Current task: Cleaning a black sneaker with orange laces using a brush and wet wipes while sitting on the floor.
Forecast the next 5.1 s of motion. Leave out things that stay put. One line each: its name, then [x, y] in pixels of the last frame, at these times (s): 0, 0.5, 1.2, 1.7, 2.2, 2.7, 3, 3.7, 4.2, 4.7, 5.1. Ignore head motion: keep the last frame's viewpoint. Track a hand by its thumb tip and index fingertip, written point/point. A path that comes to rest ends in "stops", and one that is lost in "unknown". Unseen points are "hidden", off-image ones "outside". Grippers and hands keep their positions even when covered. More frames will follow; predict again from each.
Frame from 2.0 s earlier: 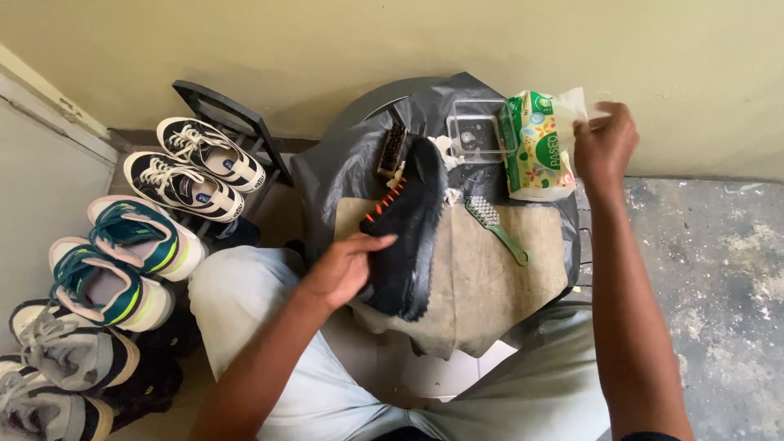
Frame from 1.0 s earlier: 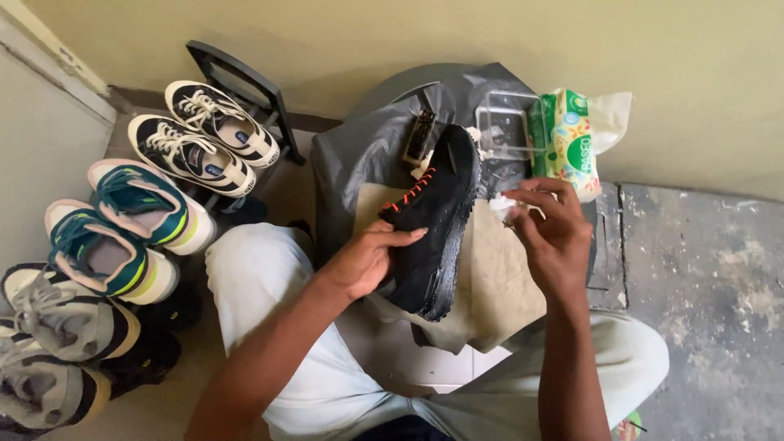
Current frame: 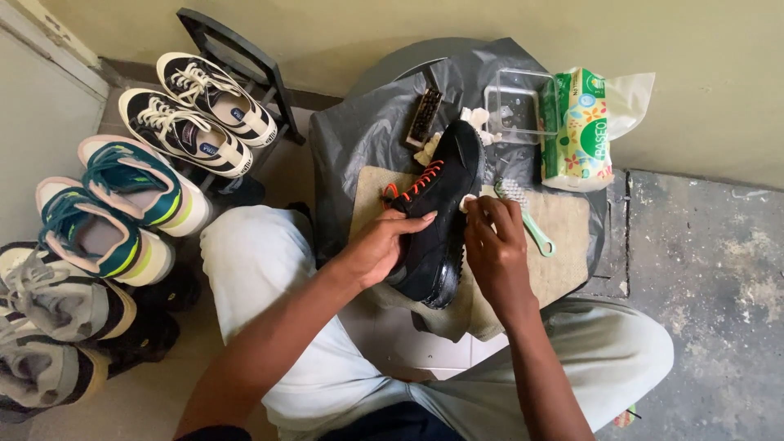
crumpled white wipe: [468, 202] [457, 231] [481, 252] [480, 235] [458, 213] [452, 230] [445, 247] [451, 279] [420, 290] [429, 278] [418, 308]
left hand: [434, 218]/[434, 216] [429, 216]/[433, 215] [436, 216]/[428, 217] [434, 217]/[426, 220] [432, 213]/[425, 218] [431, 209]/[424, 213] [424, 205]/[429, 213] stops
right hand: [474, 208]/[464, 203] [463, 239]/[455, 230] [490, 256]/[478, 242] [479, 240]/[480, 223] [457, 227]/[455, 212] [456, 233]/[448, 227] [447, 256]/[444, 252] [472, 284]/[457, 274] [432, 305]/[419, 294] [454, 280]/[434, 270] [434, 325]/[414, 318]

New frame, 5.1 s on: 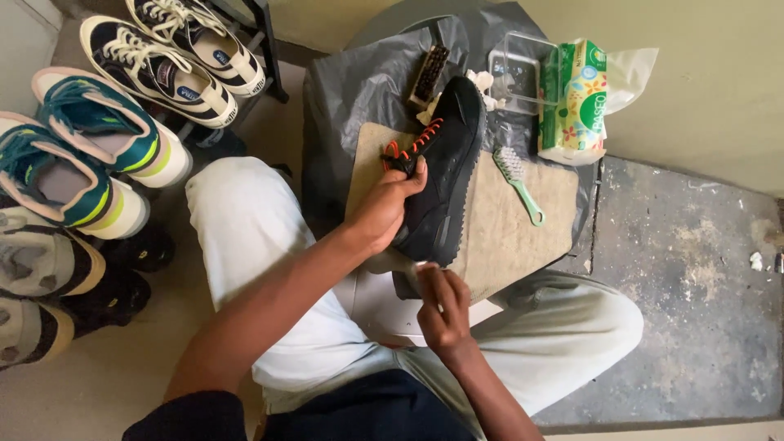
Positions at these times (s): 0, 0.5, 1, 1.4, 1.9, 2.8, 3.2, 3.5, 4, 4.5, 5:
black sneaker with orange laces: [441, 172] [449, 173] [474, 175] [532, 229] [506, 205] [492, 190] [519, 182] [513, 153] [505, 161] [515, 162] [535, 173]
crumpled white wipe: [423, 265] [475, 287] [511, 276] [570, 272] [549, 255] [534, 203] hidden hidden hidden hidden hidden
green-handled scrub brush: [518, 185] [518, 185] [518, 185] [518, 185] [518, 185] [518, 185] [518, 185] [518, 185] [528, 169] [521, 141] [521, 141]
beige cloth: [478, 216] [478, 216] [478, 216] [478, 216] [478, 216] [478, 216] [478, 216] [478, 216] [478, 216] [478, 216] [476, 233]
left hand: [429, 168]/[434, 174] [454, 211]/[424, 218] [467, 238]/[438, 230] [551, 224]/[518, 233] [536, 211]/[524, 229] [474, 140]/[470, 147] [517, 154]/[520, 133] [514, 88]/[517, 95] [486, 99]/[486, 122] [501, 108]/[471, 162] [512, 121]/[473, 182]
right hand: [434, 284]/[415, 276] [479, 293]/[477, 282] [518, 290]/[524, 270] [604, 293]/[608, 278] [581, 280]/[572, 265] [535, 207]/[541, 196] [541, 186]/[557, 172] [567, 238]/[583, 242] [527, 191]/[540, 172] [564, 179]/[575, 176] [564, 196]/[569, 204]

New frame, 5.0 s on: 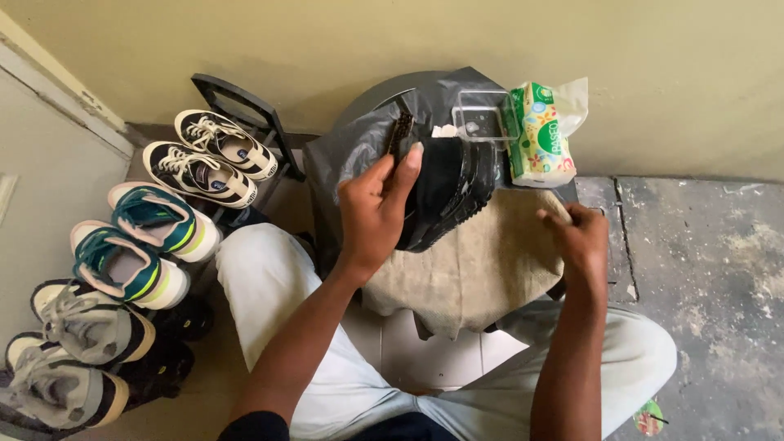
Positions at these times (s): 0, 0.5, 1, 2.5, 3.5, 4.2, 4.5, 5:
black sneaker with orange laces: [443, 187] [422, 240] [422, 232] [421, 232] [421, 231] [418, 217] [431, 214] [437, 223]
beige cloth: [466, 261] [512, 278] [520, 277] [498, 284] [540, 288] [539, 274] [530, 281] [513, 278]
left hand: [410, 153]/[402, 203] [474, 184]/[452, 212] [483, 172]/[474, 195] [448, 161]/[445, 183] [450, 163]/[440, 178] [432, 135]/[430, 164] [441, 133]/[442, 159] [453, 141]/[452, 163]
right hand: [537, 214]/[545, 220] [526, 219]/[529, 221] [479, 251]/[488, 230] [460, 252]/[472, 230] [568, 211]/[563, 208] [552, 229]/[557, 222] [515, 254]/[527, 233] [486, 219]/[486, 214]

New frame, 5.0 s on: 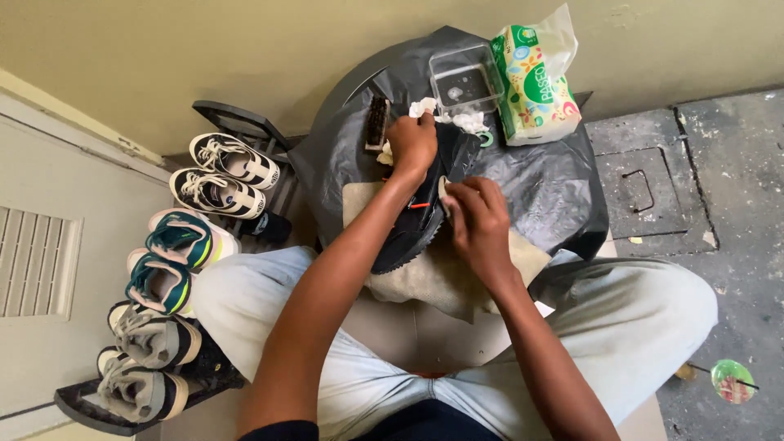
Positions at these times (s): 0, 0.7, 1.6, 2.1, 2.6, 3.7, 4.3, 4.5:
left hand: [422, 112]/[428, 136] [435, 118]/[440, 139] [436, 118]/[442, 141] [438, 116]/[444, 140] stops
right hand: [447, 194]/[446, 188] [438, 240]/[430, 233] [456, 209]/[449, 207] [441, 225]/[435, 225] [451, 217]/[444, 216] [495, 161]/[491, 160] [482, 178]/[482, 168] [481, 172]/[476, 165]

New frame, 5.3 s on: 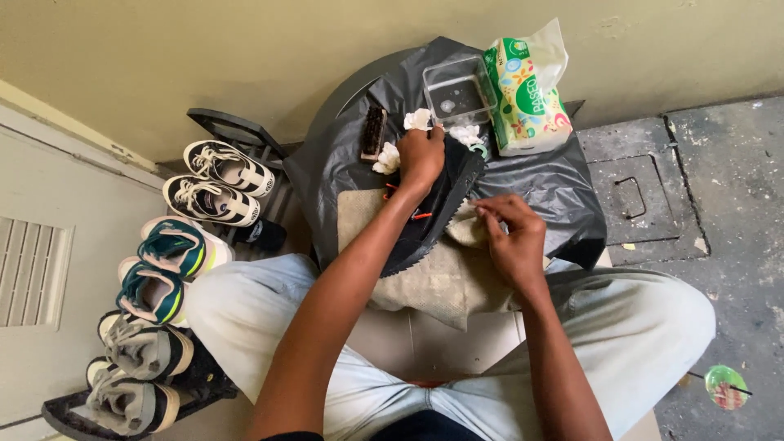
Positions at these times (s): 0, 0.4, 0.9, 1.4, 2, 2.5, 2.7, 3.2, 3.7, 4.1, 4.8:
black sneaker with orange laces: [431, 203] [423, 209] [425, 215] [414, 228] [412, 215] [412, 217] [408, 214] [372, 175] [403, 218] [367, 216] [287, 203]
beige cloth: [447, 265] [448, 270] [453, 275] [469, 275] [452, 276] [457, 274] [456, 274] [440, 259] [469, 269] [461, 242] [454, 237]
left hand: [435, 124]/[440, 149] [453, 136]/[436, 161] [464, 218]/[440, 151] [436, 178]/[411, 193] [399, 160]/[390, 182] [393, 166]/[387, 192] [386, 161]/[381, 184] [326, 136]/[344, 149] [377, 159]/[375, 186] [331, 159]/[332, 188] [258, 149]/[262, 173]
right hand: [480, 208]/[474, 199] [491, 206]/[487, 192] [485, 233]/[491, 190] [494, 226]/[489, 216] [460, 254]/[451, 238] [461, 242]/[454, 225] [458, 246]/[448, 232] [431, 279]/[419, 267] [518, 216]/[514, 209] [486, 237]/[483, 219] [356, 221]/[343, 212]

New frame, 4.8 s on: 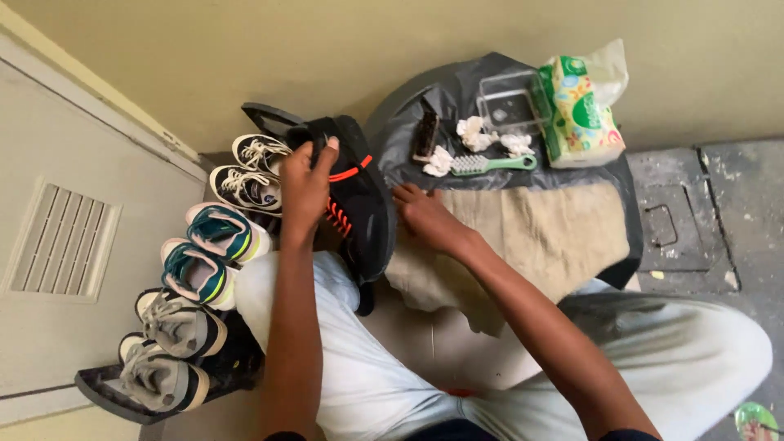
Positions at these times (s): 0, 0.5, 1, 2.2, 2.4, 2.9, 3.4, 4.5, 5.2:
black sneaker with orange laces: [353, 196] [348, 203] [370, 206] [385, 205] [376, 195] [371, 190] [376, 193] [346, 190] [417, 188]
beige cloth: [502, 245] [480, 248] [488, 243] [491, 235] [488, 236] [487, 237] [490, 239] [472, 246] [472, 246]
left hand: [334, 143]/[334, 166] [332, 153]/[331, 180] [346, 160]/[342, 191] [356, 161]/[360, 190] [342, 154]/[348, 183] [331, 154]/[343, 179] [341, 157]/[349, 185] [315, 142]/[327, 149] [376, 204]/[383, 177]
right hand: [407, 221]/[395, 213] [406, 223]/[406, 215] [425, 215]/[427, 209] [425, 231]/[417, 223] [420, 248]/[411, 239] [422, 247]/[414, 239] [422, 226]/[415, 221] [451, 197]/[444, 179] [472, 222]/[481, 205]

